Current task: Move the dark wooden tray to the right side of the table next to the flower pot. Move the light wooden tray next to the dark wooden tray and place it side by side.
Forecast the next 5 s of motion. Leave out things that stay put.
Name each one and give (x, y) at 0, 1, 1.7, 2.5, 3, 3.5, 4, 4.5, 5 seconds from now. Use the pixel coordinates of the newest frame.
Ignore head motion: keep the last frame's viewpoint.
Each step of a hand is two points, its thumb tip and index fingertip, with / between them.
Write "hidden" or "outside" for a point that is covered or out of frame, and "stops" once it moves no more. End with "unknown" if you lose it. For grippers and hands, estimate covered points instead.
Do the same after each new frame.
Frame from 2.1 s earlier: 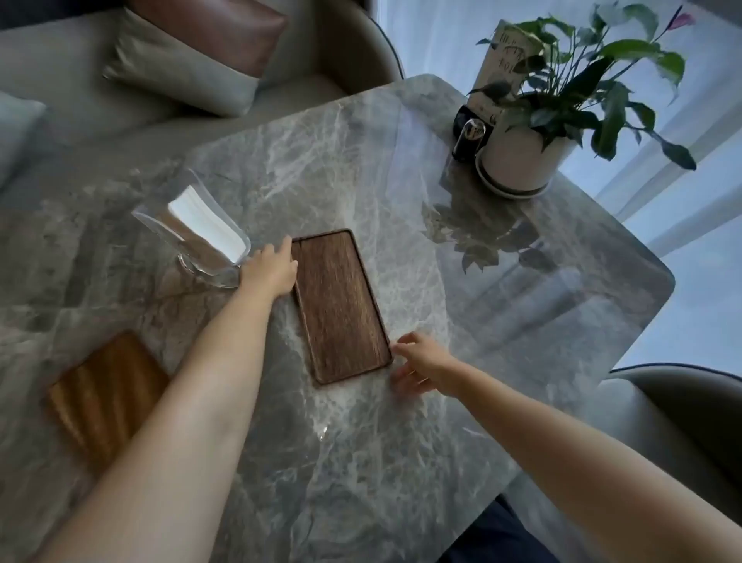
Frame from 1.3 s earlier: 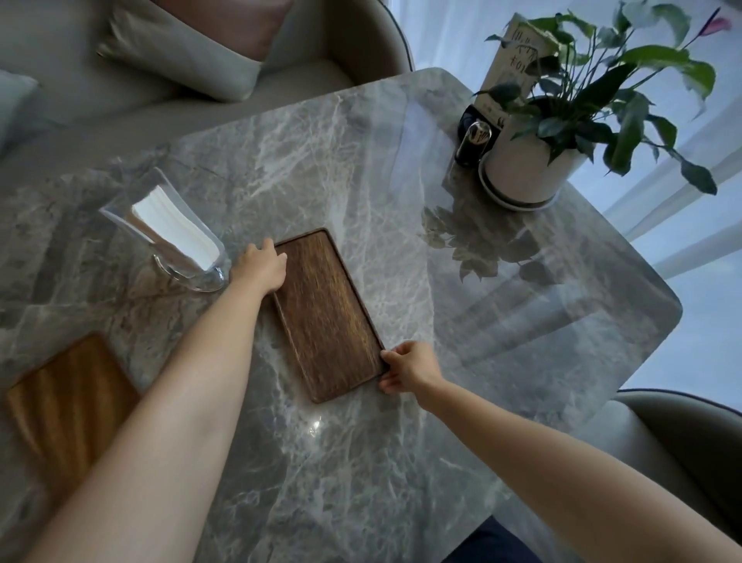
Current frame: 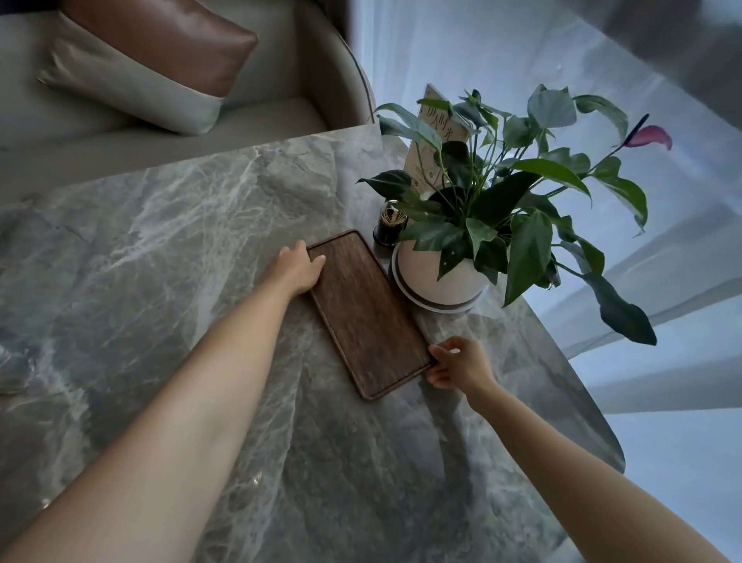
light wooden tray: outside outside outside outside outside outside outside (50, 380) (247, 356)
left hand: (323, 254)/(301, 251) (278, 298)/(260, 259) outside outside outside outside outside outside (208, 286)/(190, 245)
right hand: (430, 346)/(434, 356) (418, 331)/(431, 318) outside outside outside outside outside (149, 446)/(137, 470) (301, 438)/(292, 463)

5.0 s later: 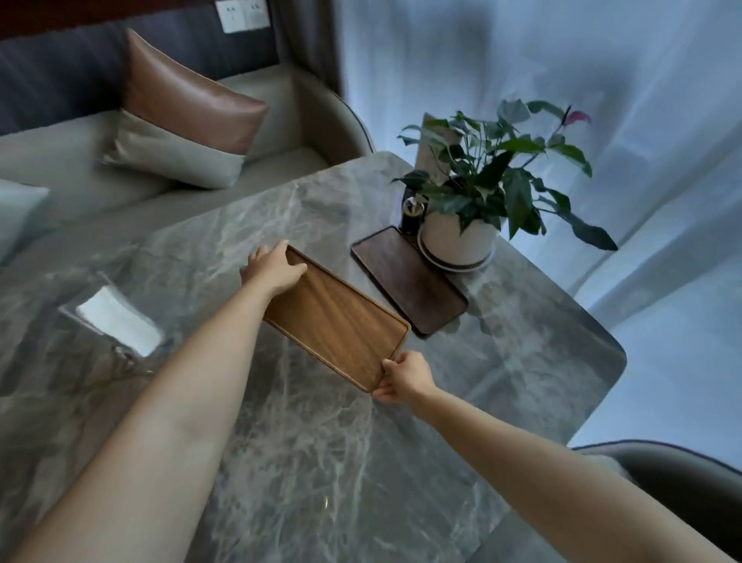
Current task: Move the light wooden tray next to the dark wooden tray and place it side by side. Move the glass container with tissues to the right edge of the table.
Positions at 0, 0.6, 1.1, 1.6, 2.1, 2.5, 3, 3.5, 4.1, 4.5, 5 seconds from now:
light wooden tray: (330, 318) (356, 321) (361, 312) (358, 306) stops
clear glass tissue holder: (116, 323) (116, 323) (116, 323) (116, 323) (116, 323) (116, 323) (112, 324) (133, 357) (187, 435) (261, 419) (482, 311)
left hand: (305, 262)/(284, 240) (348, 279)/(324, 254) (355, 271)/(338, 244) (336, 265)/(319, 236) (174, 246)/(148, 208) (49, 300)/(19, 277) (80, 306)/(60, 297) (97, 344)/(76, 332) (150, 435)/(132, 415) (219, 417)/(197, 395) (451, 297)/(419, 273)
right hand: (386, 360)/(386, 371) (390, 363)/(387, 376) (389, 355)/(388, 366) (375, 322)/(383, 345) (234, 269)/(263, 243) (99, 334)/(135, 258) (111, 353)/(130, 283) (149, 382)/(159, 326) (214, 467)/(214, 398) (295, 451)/(292, 374) (521, 350)/(525, 279)

